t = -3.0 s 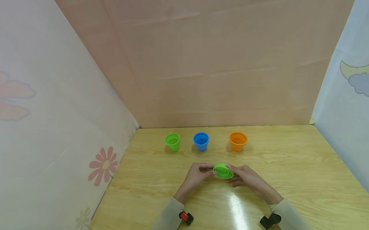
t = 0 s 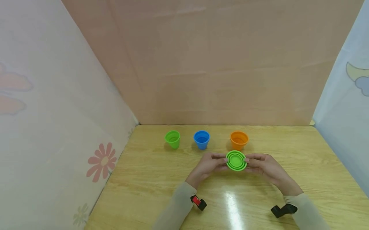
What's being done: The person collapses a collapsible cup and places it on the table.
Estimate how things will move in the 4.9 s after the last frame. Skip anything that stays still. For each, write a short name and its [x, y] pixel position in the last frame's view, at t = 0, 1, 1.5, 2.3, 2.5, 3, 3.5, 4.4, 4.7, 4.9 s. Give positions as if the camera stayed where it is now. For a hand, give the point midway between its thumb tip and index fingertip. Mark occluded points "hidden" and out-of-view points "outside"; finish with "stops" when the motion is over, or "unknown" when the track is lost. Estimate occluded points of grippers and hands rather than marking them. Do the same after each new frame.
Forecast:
flat green collapsible cup: [236, 161] [267, 155] [276, 152] [273, 149] stops
left hand: [233, 160] [263, 155] [272, 152] [271, 149] [270, 148] [271, 146] [271, 147] [265, 166] [252, 167] [243, 164]

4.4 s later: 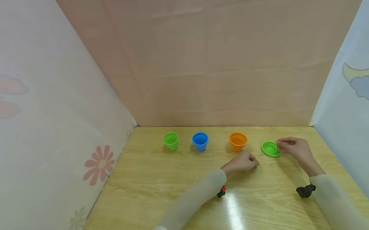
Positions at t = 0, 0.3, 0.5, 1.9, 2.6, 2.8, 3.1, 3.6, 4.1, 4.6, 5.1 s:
orange collapsible cup: [238, 142] [238, 142] [238, 142] [238, 141] [233, 147] [232, 150] [229, 157] [223, 162] [222, 163] [222, 169] [221, 170]
left hand: [264, 167] [250, 168] [242, 165] [238, 142] [232, 148] [231, 151] [227, 158] [222, 164] [221, 164] stops
right hand: [283, 143] [270, 145] [263, 146] [248, 142] [243, 148] [241, 152] [237, 160] [232, 164] stops

